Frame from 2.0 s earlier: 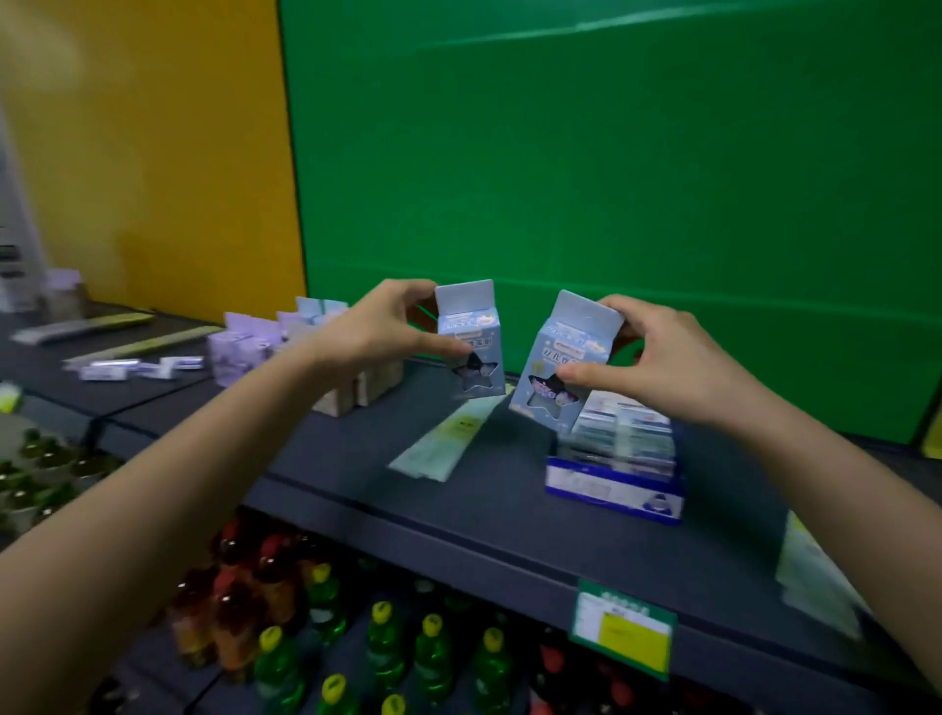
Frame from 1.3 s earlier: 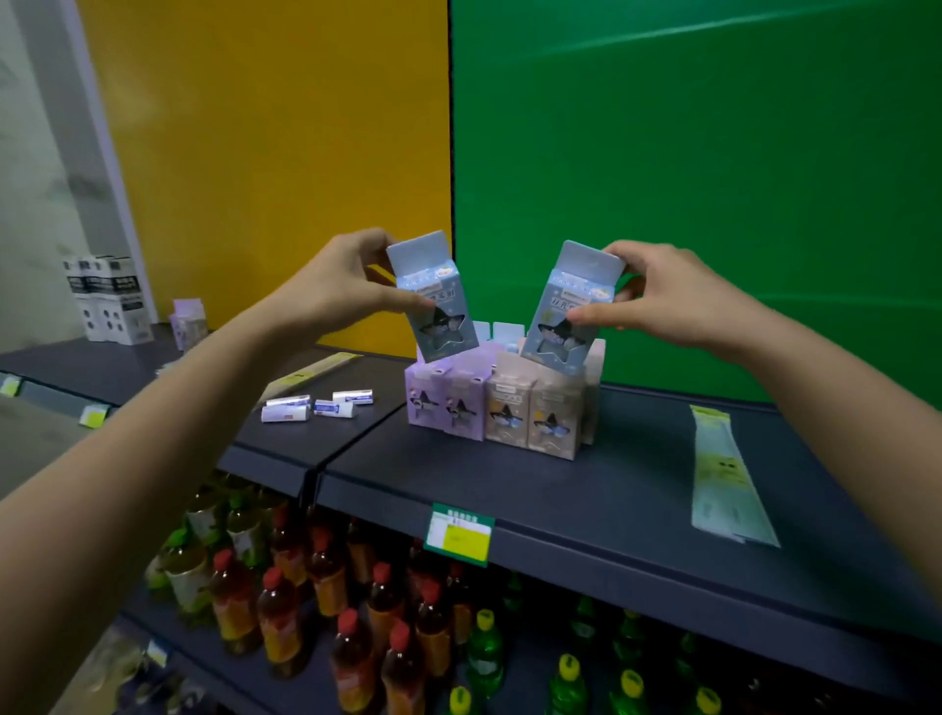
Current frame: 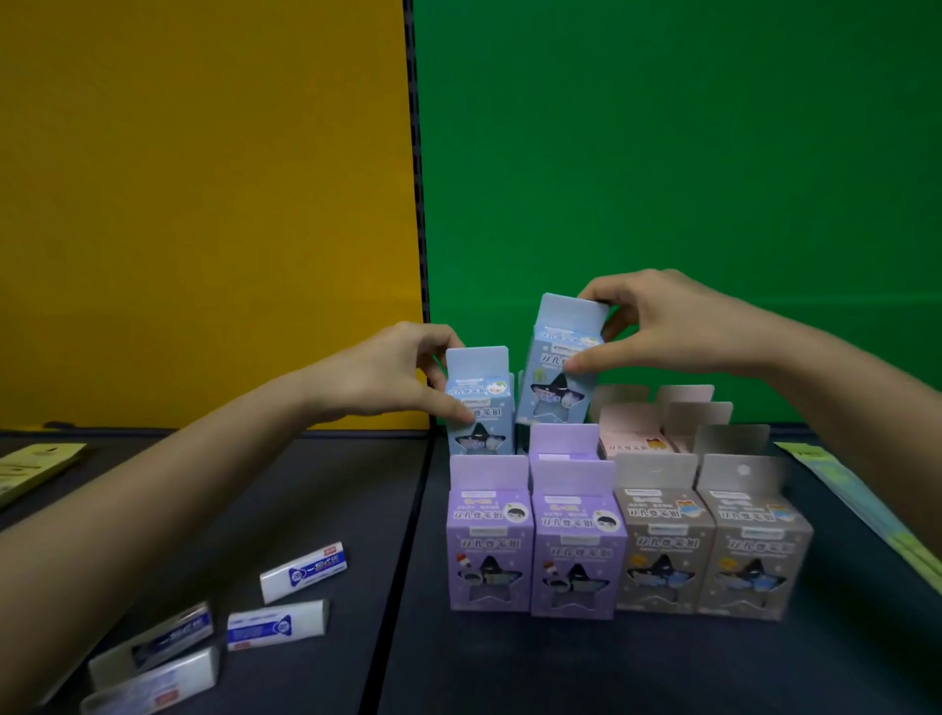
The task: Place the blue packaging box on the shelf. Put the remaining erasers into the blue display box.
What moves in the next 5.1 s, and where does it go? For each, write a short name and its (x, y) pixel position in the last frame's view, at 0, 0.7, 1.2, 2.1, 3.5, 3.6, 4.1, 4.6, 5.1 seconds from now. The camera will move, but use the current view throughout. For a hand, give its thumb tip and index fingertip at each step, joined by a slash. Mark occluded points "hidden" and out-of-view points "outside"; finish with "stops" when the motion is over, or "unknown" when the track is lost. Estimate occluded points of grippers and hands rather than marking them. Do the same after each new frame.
light blue packaging box: (480, 405) (489, 425) (487, 424) (483, 438) (483, 438) (483, 438) (483, 438) hidden hidden
light blue packaging box: (561, 364) (550, 411) (547, 412) hidden (556, 404) (556, 404) (556, 404) hidden hidden
pair of white and blue erasers: (152, 666) (152, 666) (152, 666) (152, 666) (142, 627) (185, 637) outside outside outside
pair of white and blue erasers: (290, 599) (290, 599) (290, 599) (290, 599) (329, 641) (398, 652) outside hidden outside
left hand: (480, 416)/(474, 374) (484, 447)/(481, 406) (478, 448)/(477, 401) (229, 493)/(241, 471) (177, 665)/(152, 638) (231, 681)/(223, 635) outside outside outside
right hand: (558, 371)/(567, 344) (557, 423)/(546, 400) (558, 425)/(545, 402) (324, 429)/(306, 419) (265, 694)/(328, 656) (332, 714)/(391, 669) outside unknown

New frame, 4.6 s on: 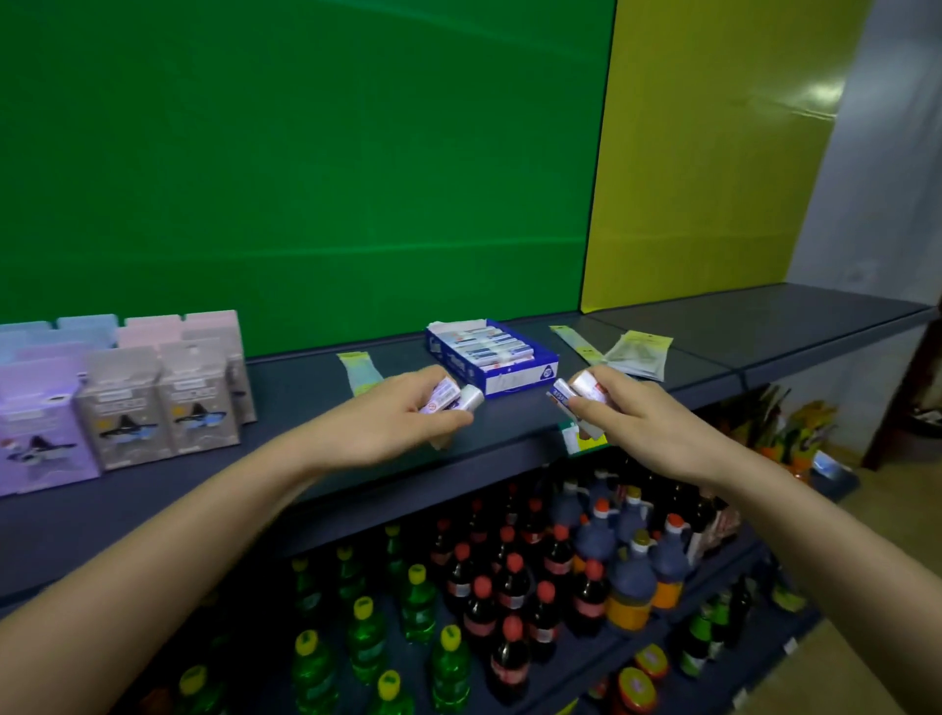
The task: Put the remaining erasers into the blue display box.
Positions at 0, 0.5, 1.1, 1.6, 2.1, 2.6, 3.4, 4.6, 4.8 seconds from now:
pair of white and blue erasers: (453, 398) (483, 327) (479, 336) (473, 339) (481, 344) (482, 347) (480, 338) (501, 352) (501, 357)
pair of white and blue erasers: (577, 392) (568, 324) (525, 343) (519, 353) (527, 330) (529, 329) (523, 346) (526, 357) (529, 357)
left hand: (477, 411)/(452, 417) (509, 342)/(481, 344) (507, 345)/(478, 342) (499, 350)/(480, 343) (506, 354)/(476, 349) (517, 357)/(469, 358) (506, 330)/(474, 342) (510, 352)/(501, 343) (512, 358)/(502, 349)
right hand: (563, 394)/(589, 411) (566, 322)/(580, 333) (522, 343)/(505, 336) (515, 356)/(498, 349) (521, 332)/(506, 324) (523, 330)/(510, 329) (526, 343)/(511, 344) (531, 358)/(526, 354) (530, 342)/(520, 341)

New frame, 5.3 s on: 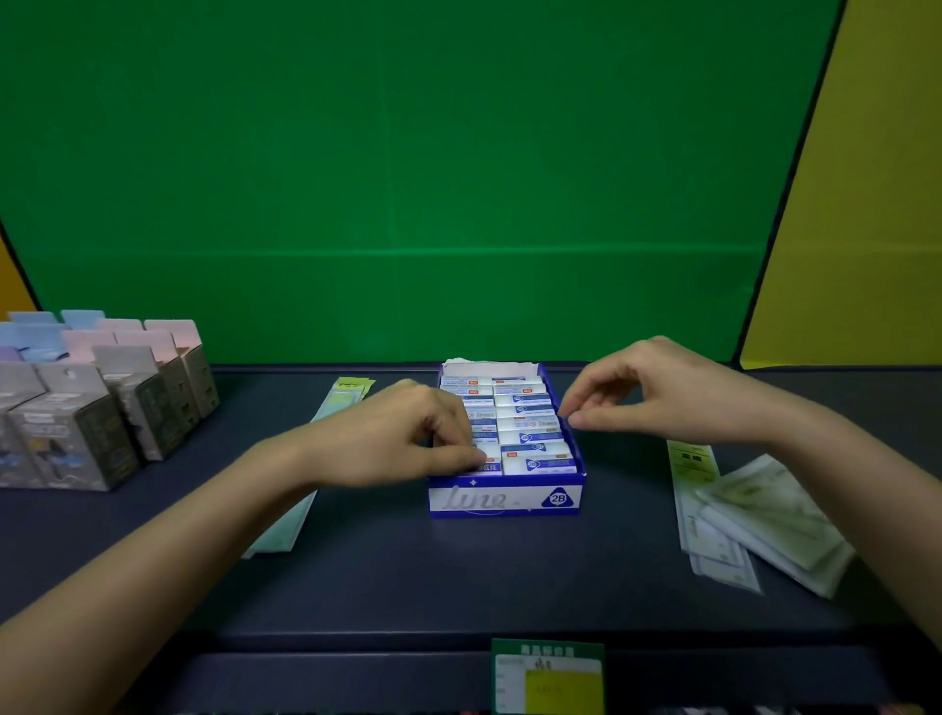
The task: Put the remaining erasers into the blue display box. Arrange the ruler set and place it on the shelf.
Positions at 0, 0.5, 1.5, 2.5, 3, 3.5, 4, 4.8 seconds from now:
bunch of packaged straight rulers: (702, 501) (702, 501) (715, 489) (683, 473) (719, 438) (291, 631) outside outside
bunch of packaged triangle ruler sets: (780, 519) (780, 519) (760, 483) (841, 452) (845, 439) (597, 483) outside outside
left hand: (488, 456)/(471, 472) (678, 451)/(669, 451) (734, 464)/(719, 479) (716, 486)/(661, 440) (746, 437)/(732, 428) (349, 589)/(359, 583) outside outside
right hand: (563, 424)/(553, 420) (791, 407)/(772, 415) (784, 451)/(773, 460) (843, 434)/(826, 428) (871, 414)/(843, 406) (612, 460)/(571, 444) outside outside

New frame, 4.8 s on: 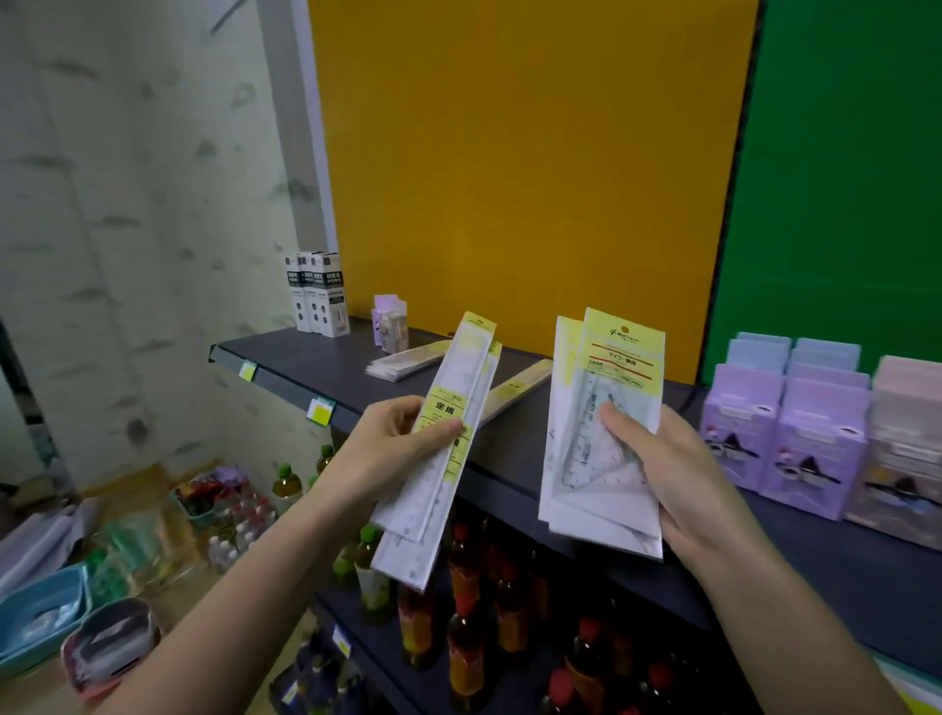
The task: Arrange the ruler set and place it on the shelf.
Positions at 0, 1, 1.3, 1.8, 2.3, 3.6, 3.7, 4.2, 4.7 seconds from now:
bunch of packaged straight rulers: (440, 445) (505, 388) (506, 387) (504, 391) (501, 398) (511, 399) (503, 388) stops
bunch of packaged triangle ruler sets: (606, 433) (571, 387) (569, 388) (578, 389) (578, 394) (570, 399) (569, 398) (528, 376) (400, 343)
left hand: (465, 418)/(467, 422) (515, 366)/(509, 370) (511, 360)/(510, 366) (513, 373)/(499, 377) (524, 367)/(514, 360) (534, 381)/(511, 365) (523, 395)/(492, 384) (477, 328)/(484, 348) (385, 332)/(406, 328)
right hand: (598, 406)/(593, 386) (560, 365)/(577, 357) (559, 366)/(576, 359) (568, 368)/(584, 360) (568, 372)/(585, 364) (561, 379)/(575, 368) (560, 376)/(573, 368) (519, 353)/(531, 347) (412, 329)/(418, 329)

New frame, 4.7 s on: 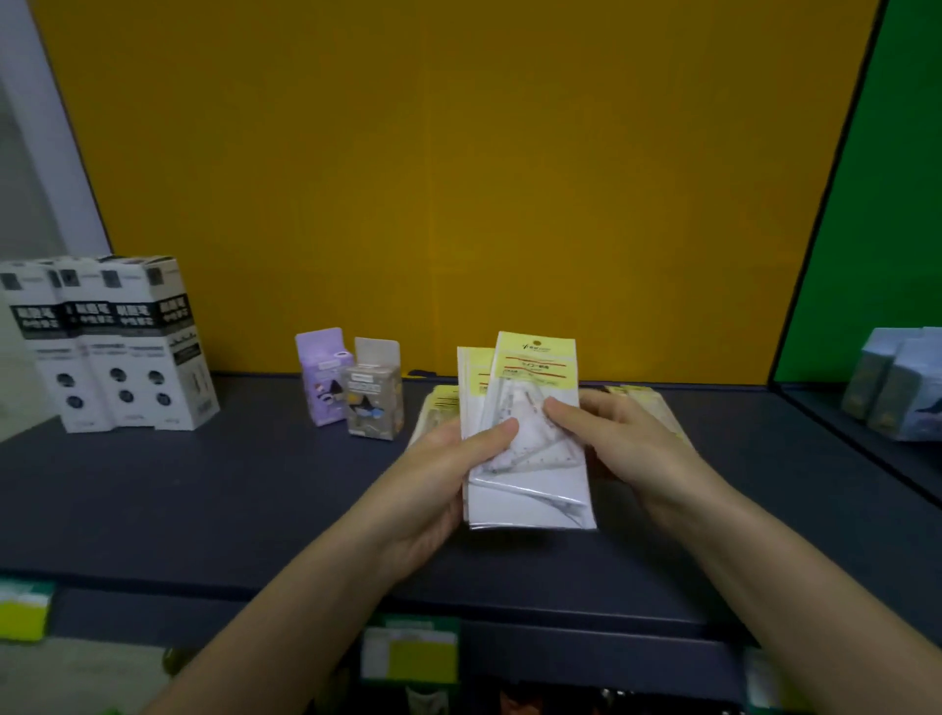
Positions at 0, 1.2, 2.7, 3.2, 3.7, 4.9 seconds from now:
bunch of packaged triangle ruler sets: (525, 432) (345, 416) (428, 413) (384, 409) (460, 430) (464, 438)
left hand: (521, 422)/(536, 401) (328, 406)/(337, 386) (380, 396)/(396, 379) (343, 401)/(365, 392) (441, 406)/(431, 397) (446, 394)/(450, 401)
right hand: (538, 400)/(524, 395) (454, 366)/(466, 403) (455, 392)/(456, 428) (459, 406)/(483, 443) (500, 388)/(532, 423) (465, 377)/(436, 406)

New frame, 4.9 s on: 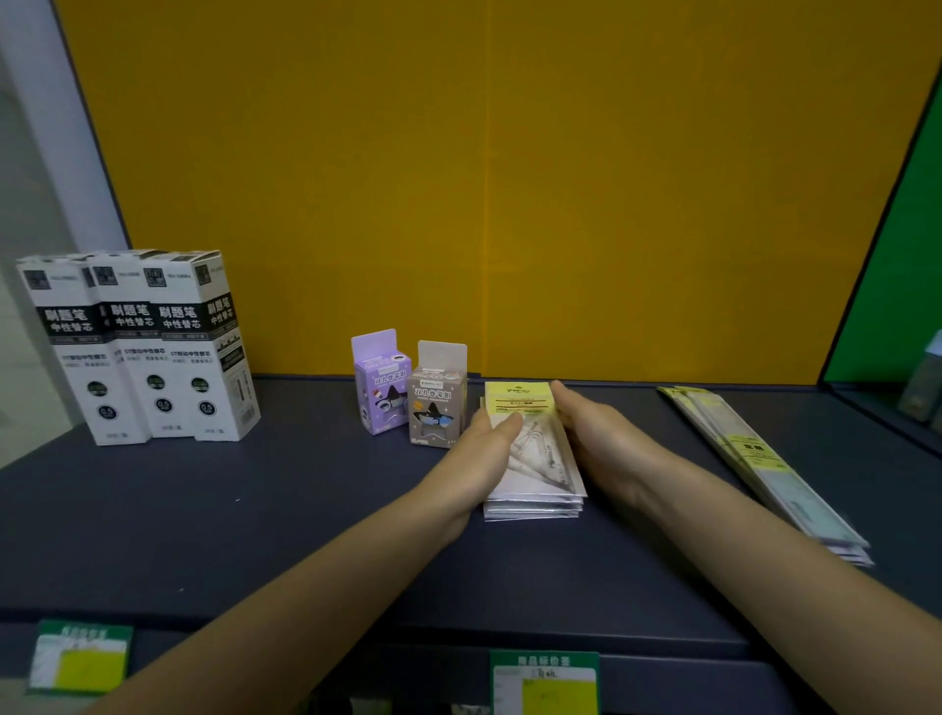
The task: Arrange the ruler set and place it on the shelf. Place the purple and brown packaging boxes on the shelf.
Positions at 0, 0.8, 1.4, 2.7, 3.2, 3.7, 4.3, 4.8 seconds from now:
purple packaging box: (381, 382) (381, 382) (376, 376) outside outside outside outside outside
brown packaging box: (439, 395) (439, 395) (431, 390) outside outside outside outside outside
left hand: (529, 403)/(520, 408) (460, 429)/(479, 430) (392, 391)/(376, 366) outside outside outside outside outside
right hand: (541, 384)/(510, 414) (532, 396)/(543, 361) (422, 400)/(441, 364) outside outside outside outside outside

